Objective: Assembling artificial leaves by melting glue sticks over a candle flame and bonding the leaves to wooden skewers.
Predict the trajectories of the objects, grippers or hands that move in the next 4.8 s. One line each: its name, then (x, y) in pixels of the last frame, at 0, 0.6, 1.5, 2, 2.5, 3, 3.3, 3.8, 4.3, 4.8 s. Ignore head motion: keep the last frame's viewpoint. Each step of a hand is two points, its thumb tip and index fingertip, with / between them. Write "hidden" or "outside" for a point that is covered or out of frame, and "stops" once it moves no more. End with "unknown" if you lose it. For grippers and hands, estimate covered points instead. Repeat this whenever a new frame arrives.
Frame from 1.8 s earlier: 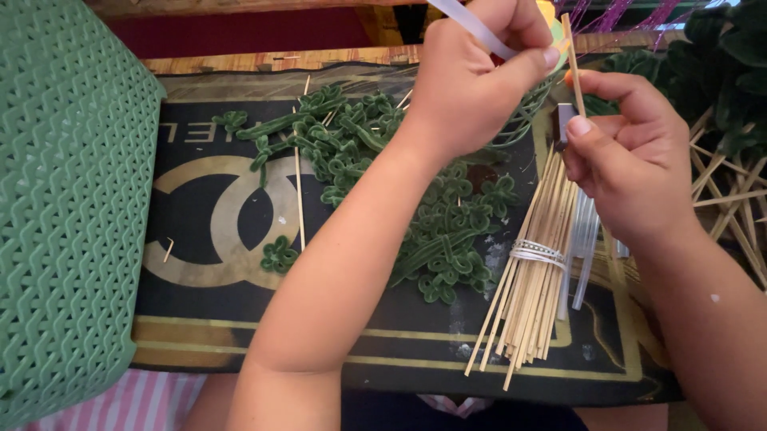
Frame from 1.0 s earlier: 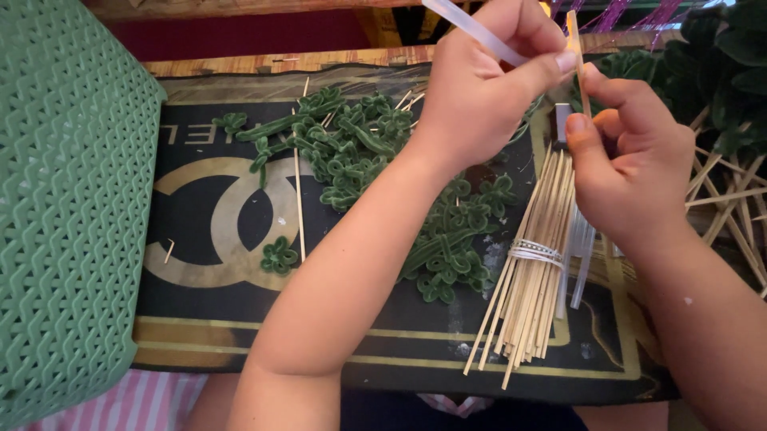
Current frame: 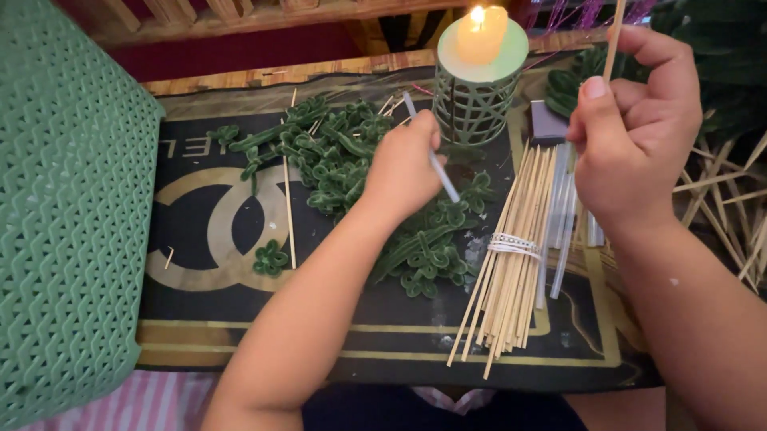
translucent glue stick: (431, 148) (376, 141) (347, 142) (369, 153) (384, 162) (385, 164) (386, 165) (357, 148) (345, 141) (387, 161)
wooden skewer: (609, 69) (547, 159) (478, 179) (501, 189) hidden hidden hidden hidden hidden (507, 169)
green pipe-cleaner leaf: (461, 156) (428, 140) (411, 135) (439, 141) (450, 146) (452, 146) (454, 148) (446, 170) (446, 150) (465, 131)
left hand: (435, 163)/(432, 149) (391, 155)/(382, 143) (415, 138)/(360, 126) (426, 145)/(376, 141) (442, 149)/(391, 149) (441, 153)/(391, 152) (443, 155)/(391, 152) (423, 140)/(386, 136) (411, 132)/(369, 133) (452, 162)/(398, 153)
right hand: (594, 81)/(610, 43) (519, 140)/(502, 116) (476, 189)/(453, 181) (481, 192)/(473, 168) (497, 165)/(478, 186) (481, 177)/(485, 182) (477, 179)/(483, 183) (474, 190)/(479, 212) (477, 181)/(475, 184) (478, 178)/(489, 165)

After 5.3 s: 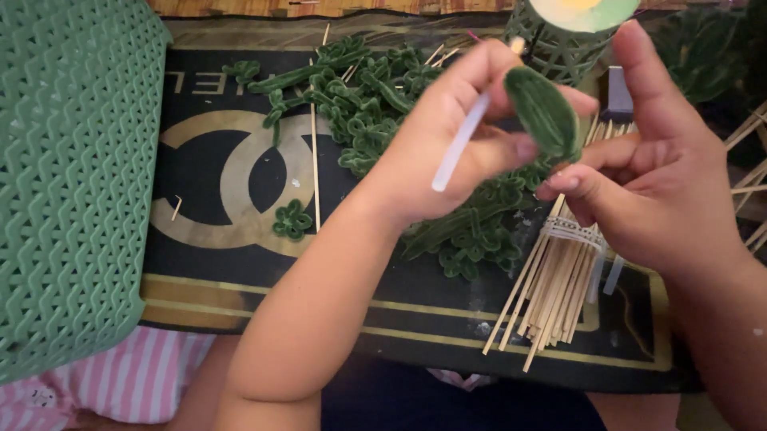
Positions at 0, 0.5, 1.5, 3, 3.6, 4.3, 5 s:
translucent glue stick: (475, 117) (471, 121) (476, 113) (150, 47) (293, 60) (379, 90) (289, 18)
green pipe-cleaner leaf: (543, 113) (556, 104) (523, 114) (659, 44) (678, 27) (661, 32) outside
narrow green pipe-cleaner leaf: (285, 79) (285, 79) (285, 79) (285, 79) (324, 62) hidden hidden
left hand: (545, 140)/(522, 109) (558, 155)/(502, 117) (559, 141)/(493, 98) (199, 5)/outside (294, 74)/(296, 61) (366, 109)/(384, 94) outside/(411, 68)
right hand: (559, 174)/(630, 34) (571, 161)/(607, 56) (543, 164)/(543, 163) (657, 87)/(662, 107) (680, 64)/(682, 83) (667, 68)/(668, 89) (704, 34)/(709, 73)

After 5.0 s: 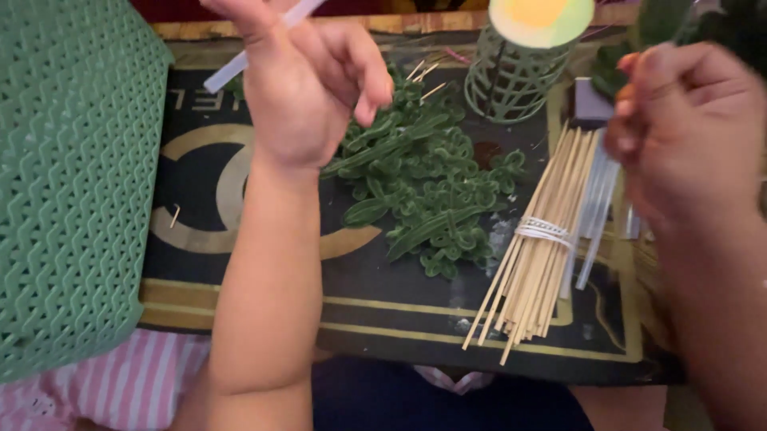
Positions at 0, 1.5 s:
translucent glue stick: (266, 42) outside
green pipe-cleaner leaf: (663, 17) outside
left hand: (231, 15)/(378, 83) outside
right hand: (646, 48)/(653, 82) (609, 84)/(606, 57)

